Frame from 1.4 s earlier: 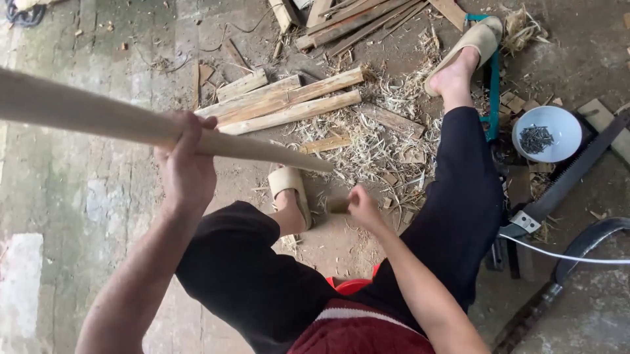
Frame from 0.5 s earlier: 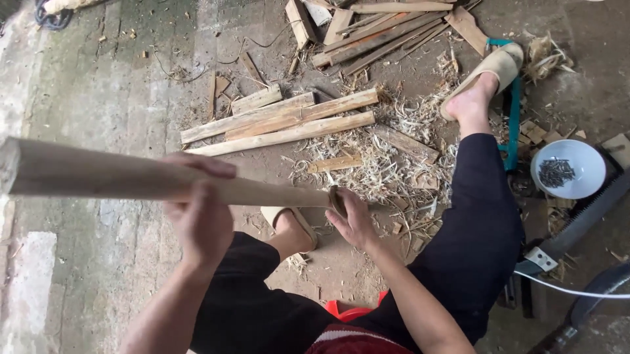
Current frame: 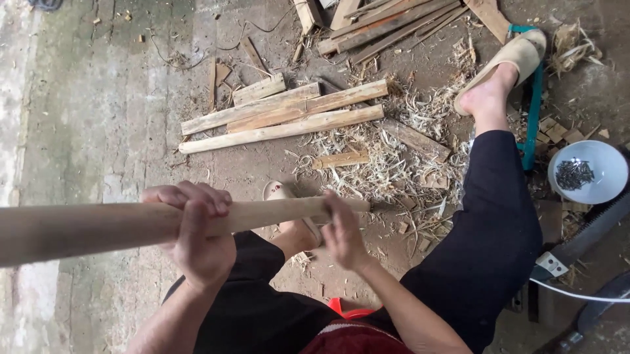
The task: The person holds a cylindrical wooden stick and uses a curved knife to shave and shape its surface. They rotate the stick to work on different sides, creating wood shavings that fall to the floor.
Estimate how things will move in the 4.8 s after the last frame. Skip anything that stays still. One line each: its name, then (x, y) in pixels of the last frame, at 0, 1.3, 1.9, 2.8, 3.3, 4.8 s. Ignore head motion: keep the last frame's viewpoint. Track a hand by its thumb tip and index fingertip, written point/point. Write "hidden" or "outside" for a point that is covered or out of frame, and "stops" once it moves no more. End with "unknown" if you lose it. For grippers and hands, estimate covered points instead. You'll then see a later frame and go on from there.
long cylindrical wooden stick: (197, 220) (196, 185) (223, 143) (282, 181) (261, 169) (237, 189)
round piece of sandpaper: (328, 206) (293, 197) (364, 175) (323, 183) (354, 181) (365, 192)
left hand: (196, 199)/(176, 201) (168, 186)/(184, 165) (195, 148)/(208, 114) (243, 184)/(245, 138) (241, 156)/(220, 136) (258, 172)/(256, 176)
right hand: (322, 222)/(321, 195) (274, 229)/(271, 165) (371, 164)/(357, 166) (339, 189)/(307, 165) (351, 176)/(349, 169) (370, 180)/(363, 192)

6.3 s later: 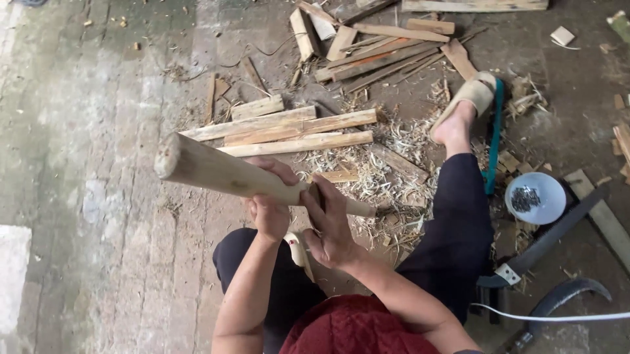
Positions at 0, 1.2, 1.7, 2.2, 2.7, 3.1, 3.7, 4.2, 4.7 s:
long cylindrical wooden stick: (271, 186) (279, 191) (282, 192) (298, 191) (283, 179) (308, 191) (336, 178) (329, 162) (303, 168)
round piece of sandpaper: (308, 193) (361, 212) (361, 210) (321, 204) (333, 198) (364, 215) (357, 205) (346, 187) (363, 203)
left hand: (252, 198)/(268, 164) (299, 201)/(295, 185) (299, 186)/(290, 179) (295, 154)/(278, 157) (283, 147)/(271, 148) (323, 178)/(302, 158) (379, 167)/(354, 132) (370, 160)/(359, 159) (319, 140)/(311, 129)
right hand: (306, 237)/(300, 193) (344, 213)/(350, 200) (348, 211)/(348, 202) (298, 203)/(299, 177) (311, 198)/(312, 186) (347, 215)/(351, 206) (330, 200)/(336, 185) (321, 191)/(325, 175) (345, 204)/(350, 194)

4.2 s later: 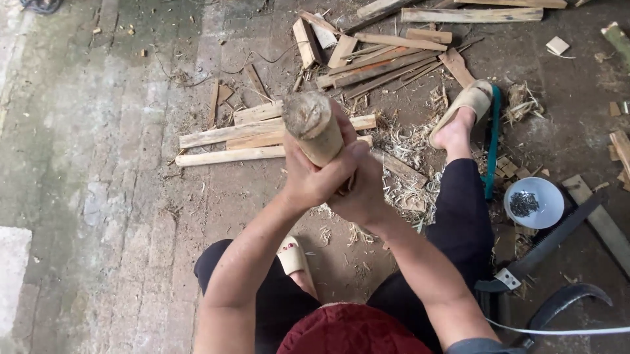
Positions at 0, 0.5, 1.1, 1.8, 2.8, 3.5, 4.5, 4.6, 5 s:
long cylindrical wooden stick: (330, 152) (305, 155) (298, 159) (298, 132) (311, 134) (270, 127) (237, 118) (253, 110) (296, 101)
round piece of sandpaper: (345, 185) (362, 208) (354, 204) (324, 171) (356, 200) hidden (373, 209) (377, 208) (378, 204)
dark flat wooden plank: (384, 159) (384, 159) (384, 159) (384, 159) (384, 159) (381, 153) (356, 162) stops
left hand: (369, 152)/(358, 151) (320, 129)/(313, 119) (297, 125)/(285, 118) (301, 86)/(282, 84) (318, 96)/(303, 92) (293, 116)/(285, 119) (251, 98)/(242, 100) (274, 92)/(263, 95) (313, 83)/(304, 89)
right hand: (320, 188)/(325, 172) (344, 209)/(349, 199) (339, 203)/(344, 197) (302, 172)/(311, 160) (342, 201)/(346, 191) (399, 180)/(412, 169) (367, 214)/(383, 205) (369, 212)/(377, 208) (370, 207)/(372, 209)

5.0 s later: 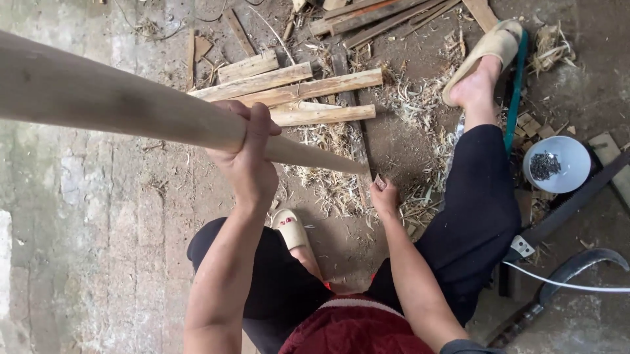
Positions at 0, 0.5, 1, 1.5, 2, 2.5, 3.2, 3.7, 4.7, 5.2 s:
long cylindrical wooden stick: (241, 136) (237, 143) (241, 143) (269, 173) (283, 161) (266, 151) (278, 162) (285, 170) (274, 175) (290, 161)
round piece of sandpaper: (379, 182) (328, 180) (373, 178) (375, 173) (350, 162) (365, 165) (339, 154) (362, 162) (385, 179) (379, 167)
left hand: (263, 105)/(250, 115) (252, 116)/(245, 124) (265, 116)/(256, 127) (295, 161)/(274, 164) (296, 171)/(294, 144) (240, 166)/(241, 121) (246, 160)/(245, 142) (259, 169)/(262, 157) (266, 155)/(251, 151) (278, 130)/(265, 133)
right hand: (370, 186)/(373, 188) (328, 191)/(324, 176) (370, 185)/(365, 193) (369, 173)/(370, 164) (353, 173)/(348, 156) (367, 170)/(363, 156) (352, 177)/(345, 159) (364, 169)/(362, 157) (387, 171)/(380, 173) (481, 293)/(488, 294)

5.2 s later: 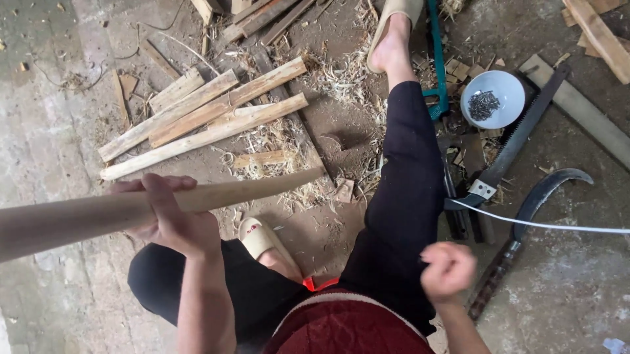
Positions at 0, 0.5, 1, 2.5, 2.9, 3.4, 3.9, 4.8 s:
long cylindrical wooden stick: (177, 202) (170, 177) (214, 176) (106, 236) (101, 233) (115, 235) (120, 244) (130, 247)
curved knife with long handle: (519, 228) (526, 229) (529, 248) (351, 224) (315, 221) (262, 226) (257, 226) (261, 214)
left hand: (151, 177)/(134, 186) (134, 171)/(132, 150) (202, 149)/(196, 149) (129, 211)/(111, 203) (70, 237)/(77, 210) (72, 222)/(63, 228) (87, 229)/(71, 237) (97, 240)/(76, 252)
right hand: (443, 249)/(446, 249) (510, 251)/(521, 255) (511, 245)/(512, 257) (357, 229)/(347, 224) (314, 204)/(314, 216) (270, 229)/(278, 232) (279, 238)/(283, 241) (280, 222)/(286, 226)

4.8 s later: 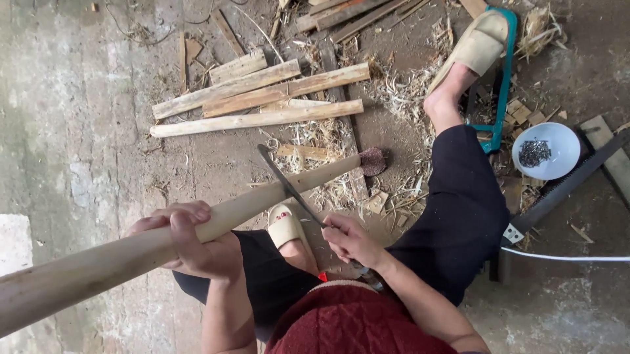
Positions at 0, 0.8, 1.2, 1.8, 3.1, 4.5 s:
long cylindrical wooden stick: (202, 226) (201, 231) (205, 238) (214, 252) (294, 225) (216, 223)
curved knife with long handle: (320, 223) (311, 244) (325, 224) (353, 220) (379, 226) (330, 207)
left hand: (174, 212)/(155, 219) (176, 213)/(155, 222) (187, 218)/(164, 228) (227, 233)/(213, 242) (250, 239)/(252, 204) (172, 223)/(156, 220)
right hand: (324, 231)/(328, 236) (314, 254)/(320, 261) (329, 232)/(328, 239) (362, 237)/(358, 241) (374, 223)/(373, 233) (326, 210)/(326, 220)

